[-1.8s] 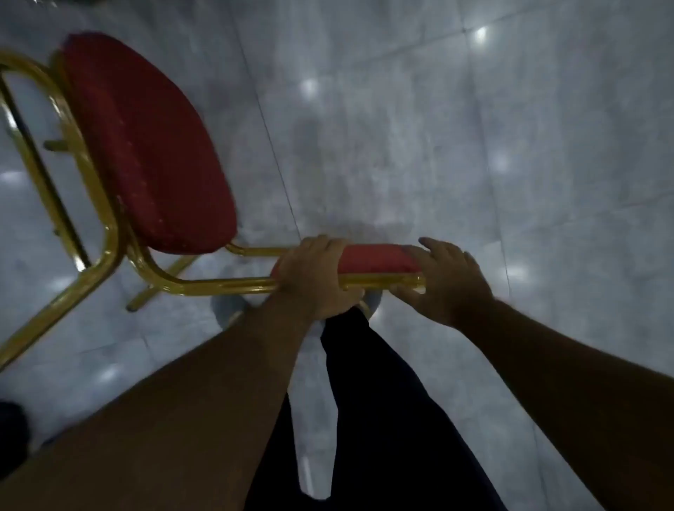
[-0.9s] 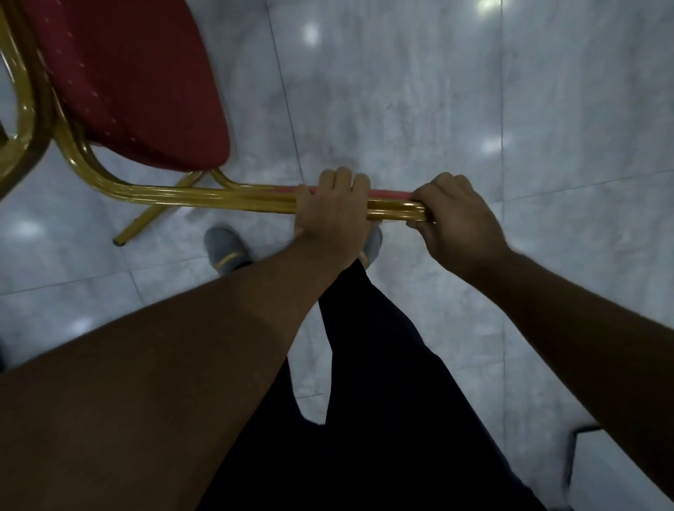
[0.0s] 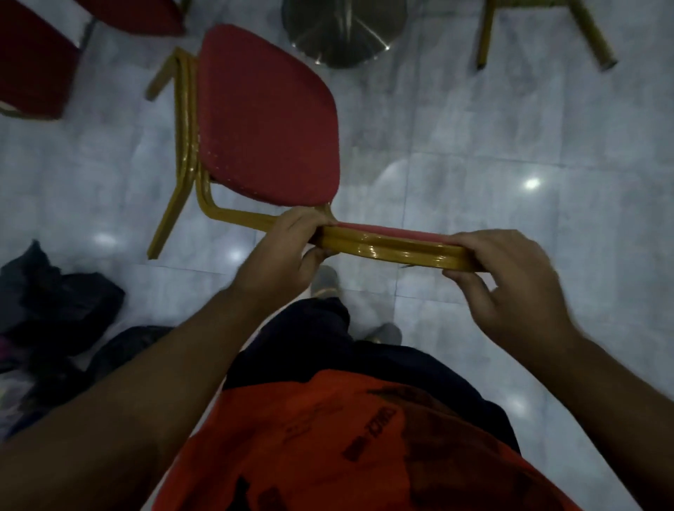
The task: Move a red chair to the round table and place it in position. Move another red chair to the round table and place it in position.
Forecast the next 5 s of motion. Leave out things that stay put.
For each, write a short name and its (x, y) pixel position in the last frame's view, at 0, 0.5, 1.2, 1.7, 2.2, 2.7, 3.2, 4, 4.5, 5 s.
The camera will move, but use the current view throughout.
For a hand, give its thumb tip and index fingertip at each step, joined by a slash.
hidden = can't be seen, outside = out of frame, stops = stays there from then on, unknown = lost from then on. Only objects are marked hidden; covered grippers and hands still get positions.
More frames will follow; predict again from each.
red chair with gold frame: (274, 163) (230, 161) (190, 167) (259, 129) (315, 81) (309, 64) (307, 60) (305, 56) (314, 11) (314, 11)
left hand: (328, 246)/(332, 228) (208, 280)/(208, 248) outside (35, 131)/(35, 135) outside/(171, 0) outside outside outside outside outside
right hand: (447, 268)/(446, 241) (224, 286)/(232, 254) (54, 256)/(96, 230) (143, 142)/(168, 124) (278, 3)/outside outside outside outside outside outside

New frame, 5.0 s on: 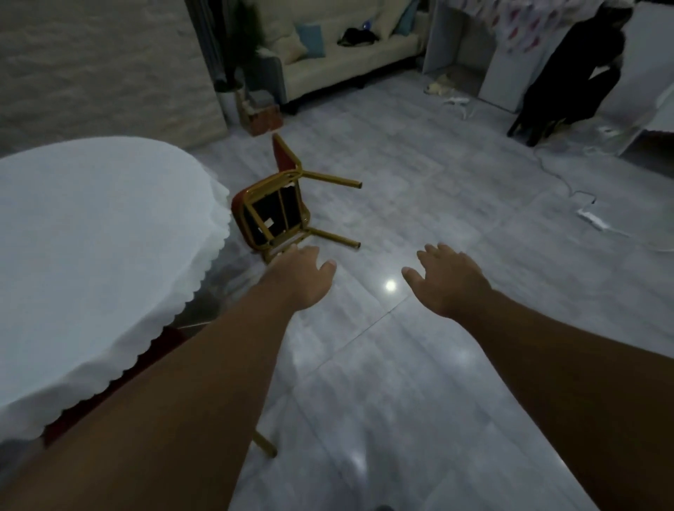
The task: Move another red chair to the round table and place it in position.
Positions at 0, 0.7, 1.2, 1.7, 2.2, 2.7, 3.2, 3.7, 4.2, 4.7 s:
left hand: (332, 257)/(315, 242) (402, 147)/(391, 144) (432, 113)/(418, 114) (415, 84)/(403, 88) (387, 63)/(376, 68) (344, 56)/(333, 64) (301, 78)/(296, 89) (280, 100)/(278, 114) (283, 137)/(276, 145) (280, 137)/(279, 143)
right hand: (406, 266)/(421, 249) (435, 154)/(447, 147) (461, 111)/(465, 108) (435, 79)/(438, 78) (401, 59)/(401, 59) (353, 53)/(348, 55) (308, 65)/(301, 67) (286, 93)/(277, 99) (283, 136)/(273, 140) (282, 137)/(277, 138)

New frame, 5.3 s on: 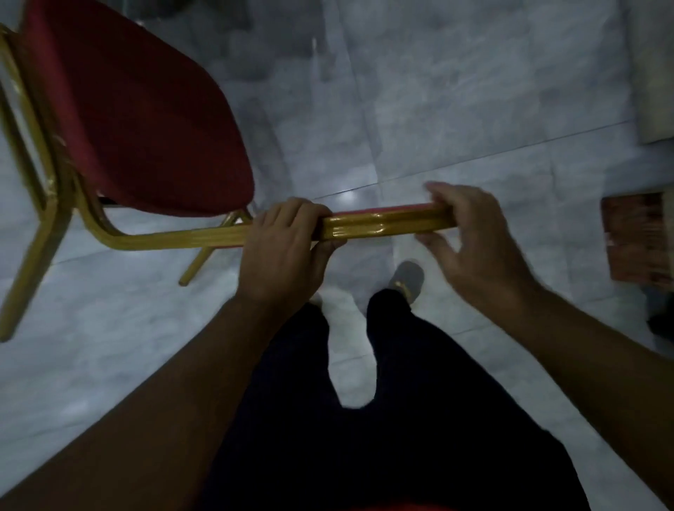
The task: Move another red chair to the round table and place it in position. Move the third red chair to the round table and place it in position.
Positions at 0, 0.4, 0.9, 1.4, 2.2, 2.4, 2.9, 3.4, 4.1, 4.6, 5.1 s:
red chair with gold frame: (168, 163) (50, 191) outside outside outside outside outside outside outside outside (115, 22)
left hand: (340, 236)/(325, 220) (144, 350)/(133, 280) outside outside outside outside outside outside outside outside unknown
right hand: (419, 229)/(425, 192) (252, 318)/(259, 282) outside outside outside outside unknown

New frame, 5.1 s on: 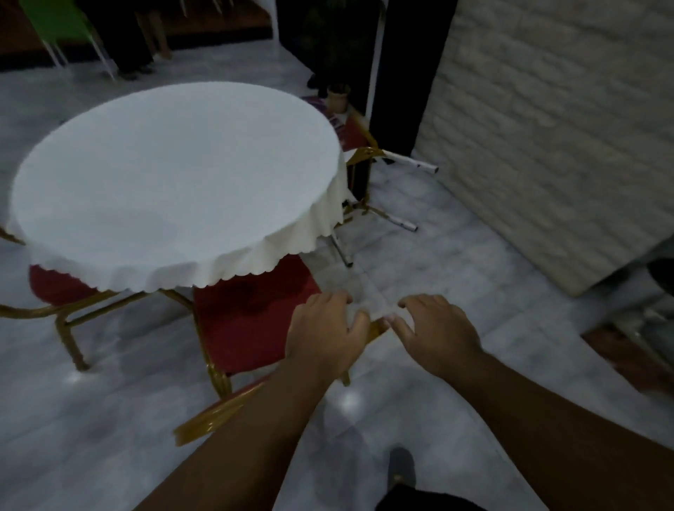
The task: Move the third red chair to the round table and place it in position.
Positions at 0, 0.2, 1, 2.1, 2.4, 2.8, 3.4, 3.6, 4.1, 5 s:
red chair with white-wrapped legs: (358, 174) (358, 174) (358, 174) (358, 174) (358, 174) (358, 174) (358, 174) (358, 174) (353, 178) (363, 156)
left hand: (361, 309)/(352, 303) (448, 306)/(429, 296) (573, 189)/(549, 184) (503, 95)/(486, 95) (482, 80)/(466, 83) (450, 69)/(435, 75) (387, 69)/(383, 77) (372, 82)/(366, 89) (358, 116)/(350, 121) (372, 83)/(368, 85)
right hand: (391, 314)/(399, 304) (471, 293)/(480, 283) (607, 203)/(611, 196) (518, 94)/(514, 93) (495, 76)/(491, 75) (458, 64)/(451, 64) (392, 63)/(383, 64) (368, 73)/(360, 74) (357, 112)/(346, 114) (370, 73)/(364, 75)

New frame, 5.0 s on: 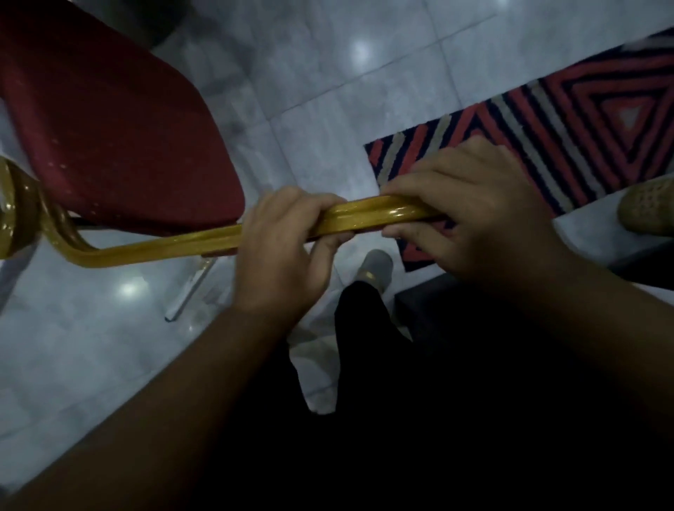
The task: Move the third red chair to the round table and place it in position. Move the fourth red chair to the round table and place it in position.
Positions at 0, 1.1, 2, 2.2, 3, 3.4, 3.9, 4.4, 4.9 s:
red chair with white-wrapped legs: (147, 179) outside outside outside (75, 140) (73, 126) (61, 108) (54, 84) (54, 84)
left hand: (344, 227)/(338, 207) outside unknown

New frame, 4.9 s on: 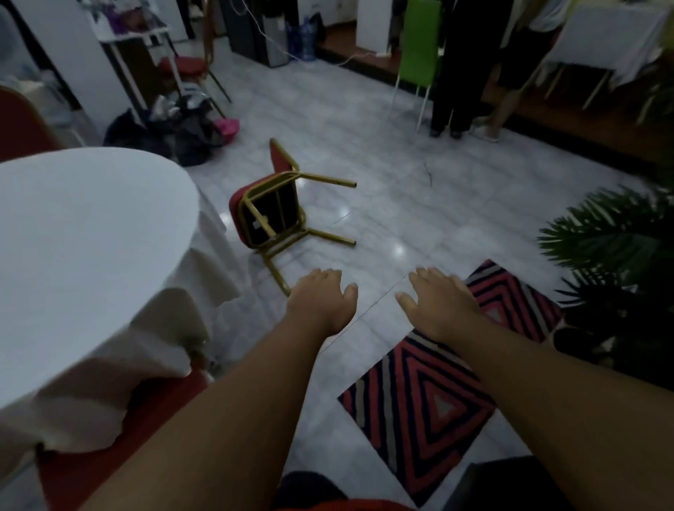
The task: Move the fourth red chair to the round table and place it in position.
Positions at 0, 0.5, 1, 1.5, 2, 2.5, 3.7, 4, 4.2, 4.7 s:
red chair with gold frame: (272, 205) (272, 205) (272, 205) (272, 205) (272, 205) (272, 205) (282, 204) (285, 208) (286, 206) (288, 186)
left hand: (351, 283)/(336, 274) (378, 176)/(367, 173) (410, 136)/(397, 134) (394, 108)/(383, 110) (370, 87)/(359, 91) (331, 79)/(319, 86) (281, 140)/(275, 148) (279, 145)/(275, 150) (279, 144)/(274, 147) (284, 116)/(281, 118)
right hand: (400, 289)/(412, 267) (405, 186)/(417, 180) (429, 138)/(437, 135) (412, 100)/(415, 98) (384, 81)/(384, 80) (340, 72)/(334, 73) (278, 135)/(269, 138) (277, 142)/(273, 143) (278, 140)/(274, 141) (283, 115)/(277, 117)

